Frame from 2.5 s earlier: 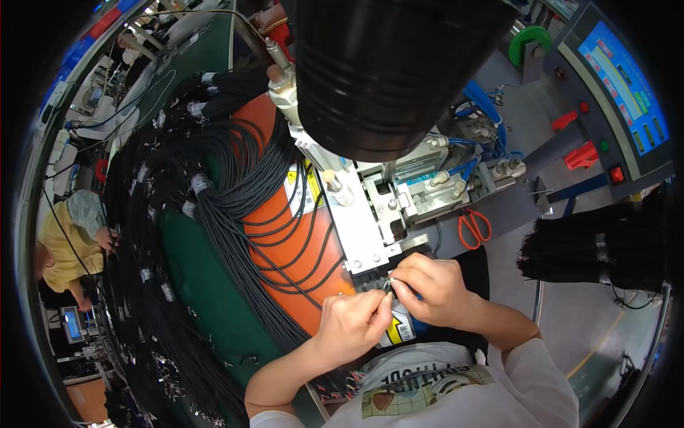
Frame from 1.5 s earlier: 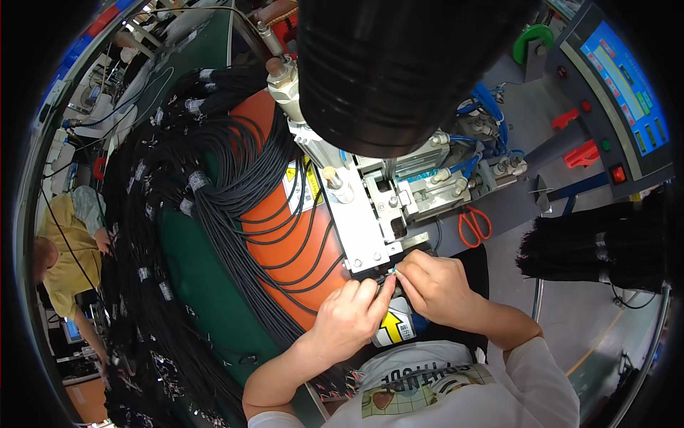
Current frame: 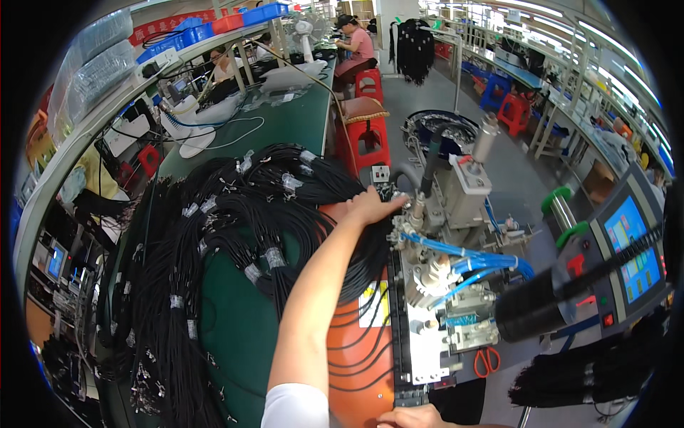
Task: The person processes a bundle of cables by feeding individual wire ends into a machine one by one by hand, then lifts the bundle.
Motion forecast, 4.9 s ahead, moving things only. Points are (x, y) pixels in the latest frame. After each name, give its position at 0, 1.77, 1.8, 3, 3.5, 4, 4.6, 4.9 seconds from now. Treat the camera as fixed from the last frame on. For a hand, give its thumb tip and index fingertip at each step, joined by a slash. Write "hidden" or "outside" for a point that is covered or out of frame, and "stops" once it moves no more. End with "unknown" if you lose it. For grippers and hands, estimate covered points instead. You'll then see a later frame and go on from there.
bundle of black cables: (284, 273) (285, 260) (285, 260) (290, 271) (281, 257) (275, 280) (312, 299) (317, 305)
left hand: (407, 202)/(370, 193) (278, 200)/(277, 183) (277, 200)/(276, 183) (278, 230)/(274, 204) (261, 208)/(228, 205) (294, 360)/(282, 331) (258, 410)/(254, 400) (367, 410)/(385, 399)
right hand: outside/(383, 421) (391, 418)/(392, 413) (391, 418)/(392, 412) (392, 414)/(393, 412) (384, 416)/(387, 409) outside/(314, 424) outside outside

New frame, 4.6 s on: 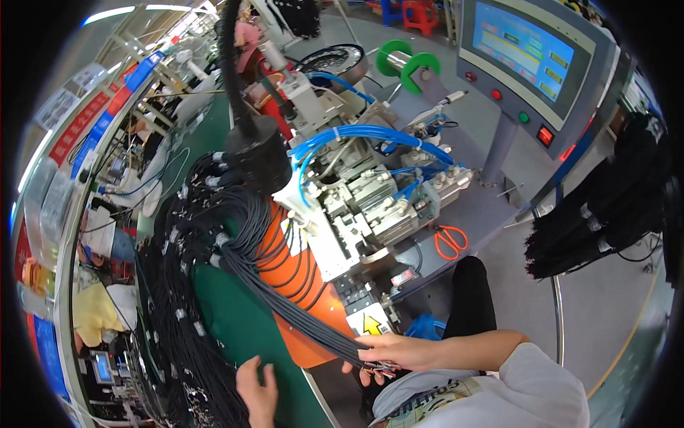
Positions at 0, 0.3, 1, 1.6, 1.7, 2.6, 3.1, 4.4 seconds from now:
left hand: (266, 369)/(259, 362) (344, 333)/(347, 315) (365, 318)/(357, 302) (370, 323)/(363, 310) (371, 322)/(364, 310) (369, 323)/(367, 305) (371, 327)/(377, 293) (363, 331)/(354, 306)
right hand: (357, 351)/(346, 359) (378, 335)/(356, 354) (375, 293)/(364, 292) (378, 309)/(366, 296) (378, 296)/(370, 298) (382, 302)/(385, 297) (384, 293)/(385, 287) (377, 302)/(364, 296)

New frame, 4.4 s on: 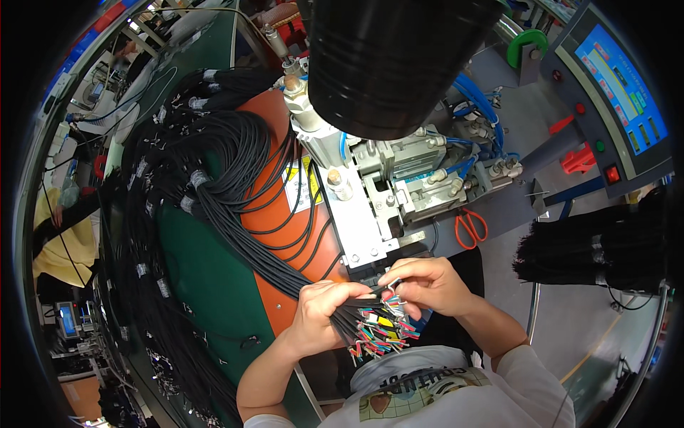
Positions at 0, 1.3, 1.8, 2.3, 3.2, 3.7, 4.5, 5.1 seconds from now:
left hand: (371, 322)/(366, 291) (378, 308)/(378, 288) (378, 312)/(394, 279) (378, 301)/(384, 278) (364, 318)/(359, 301) (373, 318)/(373, 290) (385, 313)/(380, 300) (370, 307)/(378, 274)
right hand: (395, 291)/(379, 280) (399, 281)/(405, 278) (399, 279)/(402, 272) (397, 275)/(395, 266) (389, 293)/(376, 284) (396, 286)/(384, 278) (402, 285)/(389, 280) (399, 279)/(405, 276)

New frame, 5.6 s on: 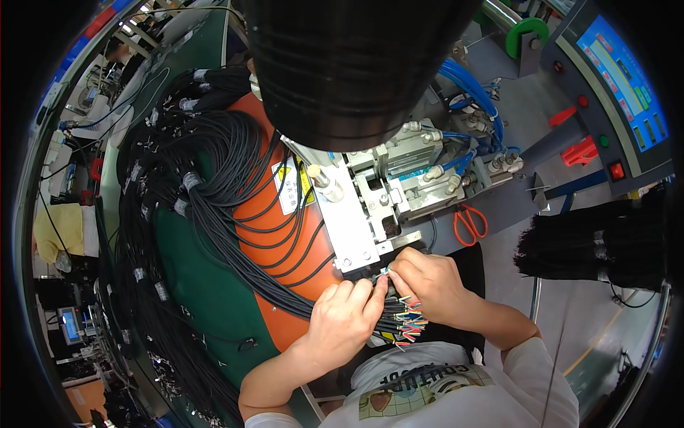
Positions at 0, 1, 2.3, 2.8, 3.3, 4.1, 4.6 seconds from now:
left hand: (370, 319)/(386, 277) (336, 312)/(349, 284) (381, 314)/(374, 301) (383, 312)/(374, 300) (370, 310)/(384, 277) (373, 304)/(380, 278) (364, 306)/(374, 277)
right hand: (394, 277)/(397, 272) (392, 274)/(394, 268) (394, 288)/(381, 285) (393, 282)/(395, 277) (396, 277)/(397, 270) (393, 274)/(393, 263) (393, 271)/(398, 265)

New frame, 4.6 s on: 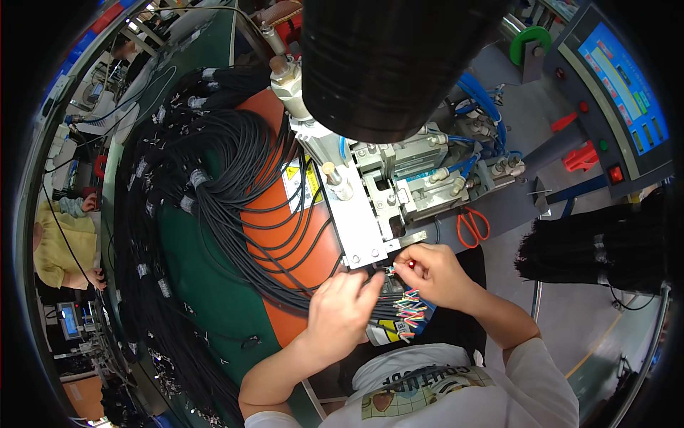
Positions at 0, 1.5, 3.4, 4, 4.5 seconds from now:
left hand: (369, 305)/(379, 276) (380, 307)/(378, 296) (375, 312)/(380, 285) (377, 308)/(390, 278) (375, 303)/(385, 276)
right hand: (397, 271)/(402, 266) (399, 287)/(394, 282) (398, 285)/(399, 279) (400, 276)/(401, 269) (398, 272)/(400, 268)

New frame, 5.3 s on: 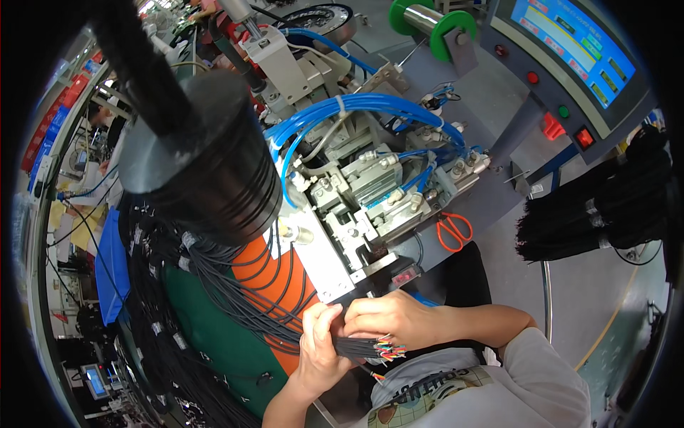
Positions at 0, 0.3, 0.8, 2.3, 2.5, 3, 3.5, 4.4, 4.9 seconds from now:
left hand: (362, 340)/(341, 306) (360, 329)/(353, 321) (371, 324)/(363, 323) (370, 337)/(375, 298) (370, 338)/(376, 295) (338, 335)/(343, 310) (373, 336)/(366, 314) (381, 333)/(371, 320) (365, 329)/(361, 330)
right hand: (363, 341)/(352, 333) (378, 312)/(369, 307) (377, 320)/(365, 301) (386, 300)/(385, 291) (389, 295)/(386, 289) (391, 291)/(387, 280) (386, 300)/(374, 301) (383, 308)/(370, 303) (381, 309)/(366, 310)

